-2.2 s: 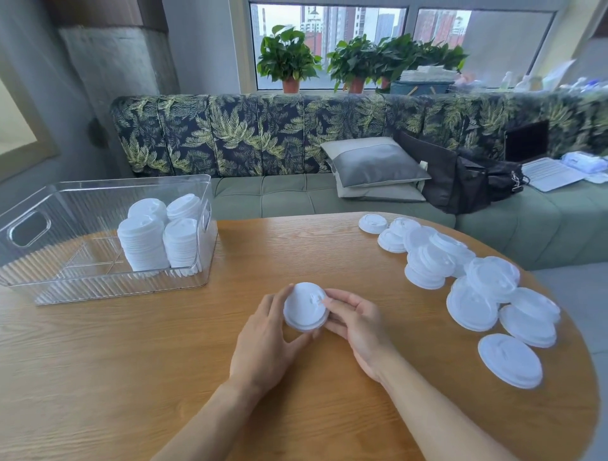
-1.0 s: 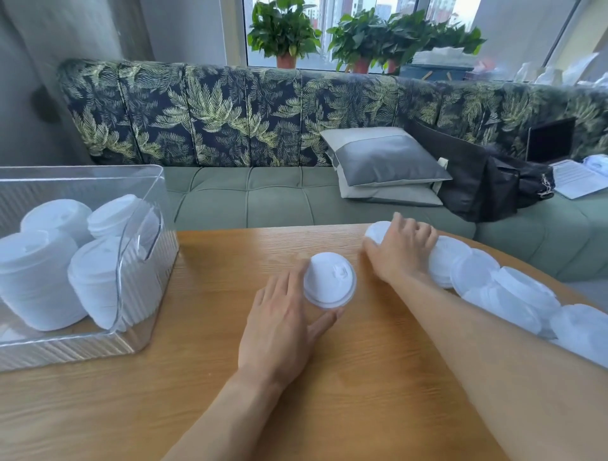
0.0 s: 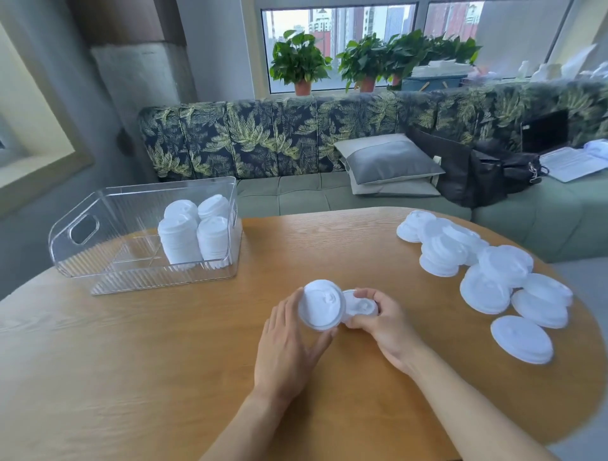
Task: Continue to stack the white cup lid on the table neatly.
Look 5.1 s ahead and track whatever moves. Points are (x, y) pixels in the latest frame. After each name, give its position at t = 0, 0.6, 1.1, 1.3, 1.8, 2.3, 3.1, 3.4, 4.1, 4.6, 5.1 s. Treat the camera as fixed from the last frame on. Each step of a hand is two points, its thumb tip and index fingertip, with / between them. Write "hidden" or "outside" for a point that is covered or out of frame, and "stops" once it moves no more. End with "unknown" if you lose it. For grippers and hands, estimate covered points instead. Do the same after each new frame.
stack of white cup lids: (321, 304) (321, 318) (324, 319) (323, 321) (324, 324) (324, 331) (317, 340) (322, 329) (340, 328) (454, 333) (453, 333)
white cup lid: (357, 306) (345, 313) (335, 319) hidden hidden hidden hidden hidden hidden hidden hidden
white cup lid: (522, 339) (522, 339) (522, 339) (522, 339) (522, 339) (522, 339) (522, 339) (522, 339) (522, 339) (515, 338) (508, 326)
left hand: (334, 327)/(301, 290) (335, 343)/(299, 302) (335, 347)/(303, 302) (334, 348)/(304, 303) (335, 352)/(305, 306) (304, 316)/(310, 328) (306, 318)/(307, 324) (310, 321)/(311, 326) (350, 359)/(324, 306) (469, 361)/(432, 304) (470, 362)/(432, 307)
right hand: (344, 329)/(351, 300) (351, 334)/(347, 301) (349, 332)/(338, 302) (352, 324)/(336, 301) (341, 316)/(332, 306) (337, 321)/(330, 309) (326, 321)/(319, 314) (334, 314)/(329, 308) (363, 312)/(362, 309) (513, 339)/(561, 329) (501, 345)/(539, 319)

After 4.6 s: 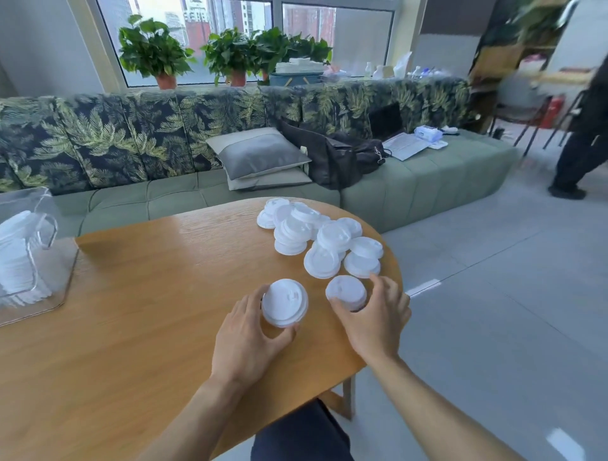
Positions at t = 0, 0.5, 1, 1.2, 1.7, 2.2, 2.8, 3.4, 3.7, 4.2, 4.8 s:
stack of white cup lids: (285, 303) (285, 303) (181, 317) (137, 335) (128, 344) (139, 348) (145, 349) (143, 347) (149, 345) (150, 344) (152, 341)
white cup lid: (346, 293) (340, 285) (234, 300) (195, 315) (175, 330) (167, 331) hidden hidden hidden hidden hidden
left hand: (296, 324)/(267, 283) (297, 325)/(268, 285) (196, 341)/(162, 304) (152, 361)/(115, 322) (145, 367)/(107, 328) (152, 374)/(118, 329) (157, 380)/(121, 335) (136, 362)/(127, 336) (125, 337)/(134, 337) (120, 338)/(134, 327) (173, 366)/(131, 314)
right hand: (334, 295)/(368, 277) (328, 302)/(351, 273) (241, 306)/(241, 290) (209, 310)/(198, 302) (176, 304)/(179, 307) (171, 318)/(174, 306) (167, 320)/(157, 322) (145, 336)/(154, 317) (149, 328)/(152, 318) (150, 326)/(154, 319) (176, 315)/(161, 317)

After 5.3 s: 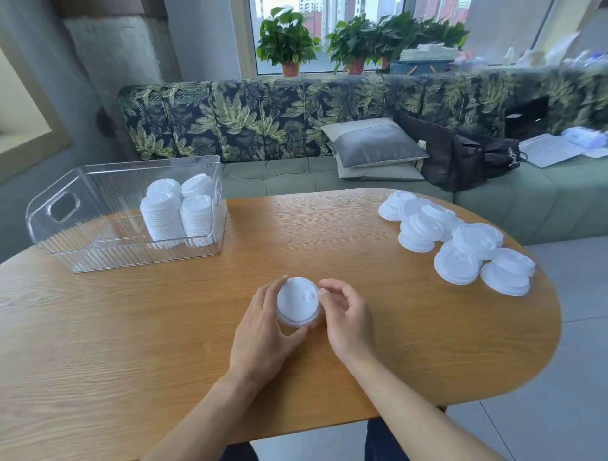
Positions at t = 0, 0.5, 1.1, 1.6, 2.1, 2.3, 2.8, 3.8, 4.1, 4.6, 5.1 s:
stack of white cup lids: (297, 301) (401, 300) (428, 298) (407, 291) (317, 285) (291, 283) (293, 280) (303, 288) (312, 294) stops
white cup lid: (457, 266) (457, 266) (460, 265) (435, 269) (360, 283) (343, 281) (330, 270) (317, 286) (324, 292) hidden hidden
left hand: (315, 324)/(286, 277) (419, 322)/(389, 274) (445, 319)/(416, 273) (427, 313)/(393, 270) (338, 305)/(302, 267) (313, 298)/(276, 265) (317, 296)/(275, 260) (326, 308)/(289, 269) (332, 316)/(299, 273) stops
right hand: (323, 291)/(320, 284) (468, 285)/(469, 273) (439, 273)/(473, 259) (419, 282)/(447, 265) (354, 291)/(371, 272) (334, 289)/(351, 267) (332, 283)/(317, 278) (334, 290)/(310, 307) (336, 280)/(313, 283) (336, 285)/(316, 287) (333, 285)/(316, 287)

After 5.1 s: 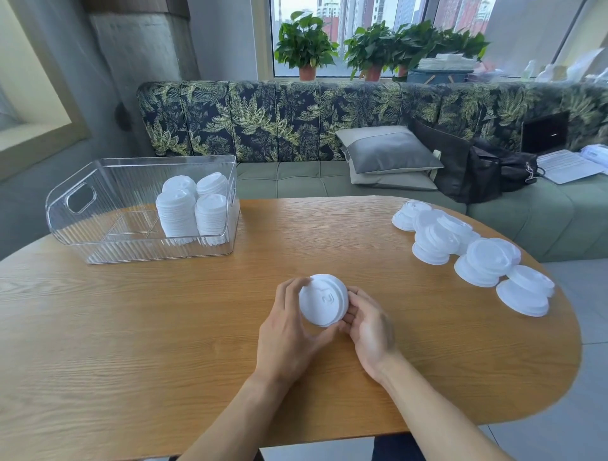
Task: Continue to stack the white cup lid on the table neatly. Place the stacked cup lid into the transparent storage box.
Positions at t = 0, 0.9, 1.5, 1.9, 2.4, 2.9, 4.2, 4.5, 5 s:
stack of white cup lids: (323, 300) (317, 302) (320, 312) (324, 305) (298, 300) (237, 312) (214, 185) (216, 194) (213, 197)
left hand: (346, 325)/(311, 280) (299, 284)/(309, 297) (304, 288)/(311, 296) (319, 298)/(312, 285) (310, 328)/(283, 277) (250, 335)/(223, 289) (219, 198)/(202, 176) (222, 208)/(208, 188) (184, 214)/(192, 207)
right hand: (346, 294)/(329, 295) (331, 285)/(318, 286) (329, 288)/(318, 288) (336, 287)/(326, 290) (306, 306)/(300, 291) (234, 330)/(241, 301) (241, 263)/(240, 268) (242, 264)/(239, 267) (245, 266)/(243, 269)

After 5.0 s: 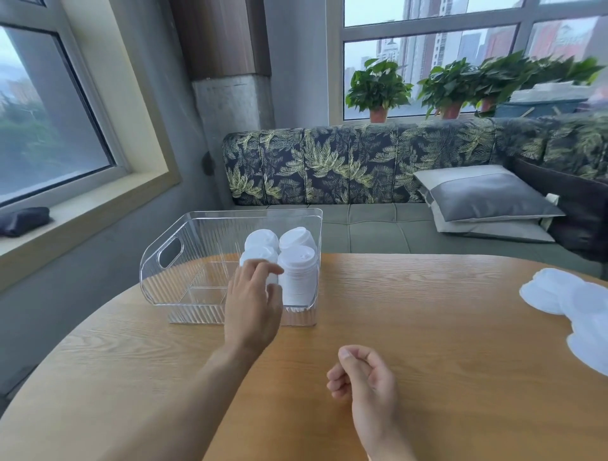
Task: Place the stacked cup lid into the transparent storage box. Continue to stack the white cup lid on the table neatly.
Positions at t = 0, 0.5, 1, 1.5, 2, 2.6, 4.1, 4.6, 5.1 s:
white cup lid: outside outside outside outside outside outside (571, 429) (451, 392) (452, 394)
white cup lid: outside outside outside outside outside outside outside (529, 413) (497, 408)
left hand: (272, 283)/(280, 275) (385, 397)/(367, 430) (592, 452)/(573, 457) outside outside outside (550, 415)/(559, 426) (437, 391)/(451, 401) (432, 394)/(445, 403)
right hand: (340, 355)/(336, 358) (457, 396)/(455, 404) outside outside outside outside outside (551, 418)/(565, 402) (502, 441)/(488, 421)

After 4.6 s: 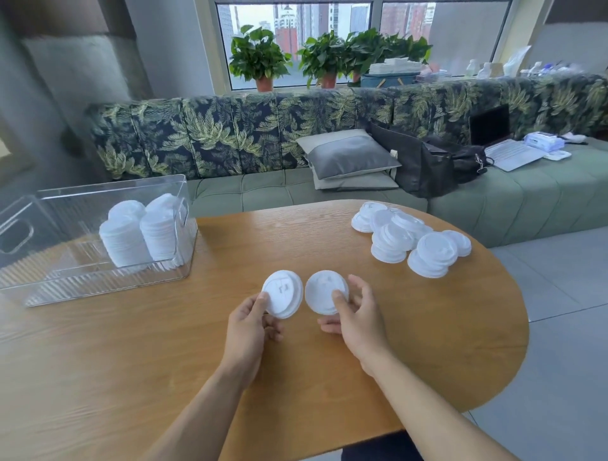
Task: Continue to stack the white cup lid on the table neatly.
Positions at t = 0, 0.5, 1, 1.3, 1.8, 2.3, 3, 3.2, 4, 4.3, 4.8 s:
white cup lid: (282, 294) (280, 294) (287, 298) (285, 297) (291, 300) (290, 304) (352, 286) (362, 280) (365, 276) (355, 283) (299, 304)
white cup lid: (326, 292) (302, 292) (295, 296) hidden hidden hidden hidden hidden hidden hidden hidden
white cup lid: (437, 248) (437, 248) (437, 248) (437, 248) (437, 248) (437, 248) (437, 248) (439, 247) (437, 249) (411, 263) (335, 290)
left hand: (267, 294)/(279, 298) (262, 296)/(275, 301) (269, 298)/(284, 302) (271, 300)/(279, 295) (273, 295)/(278, 300) (273, 296)/(280, 305) (332, 283)/(331, 290) (342, 278)/(342, 286) (345, 273)/(345, 280) (334, 281)/(336, 287) (279, 298)/(286, 301)
right hand: (335, 290)/(345, 279) (302, 311)/(299, 303) (310, 309)/(294, 310) (308, 298)/(290, 304) (301, 298)/(298, 298) (307, 297)/(302, 293) (403, 280)/(412, 263) (418, 266)/(447, 249) (418, 256)/(454, 240) (394, 277)/(420, 249) (331, 313)/(348, 278)

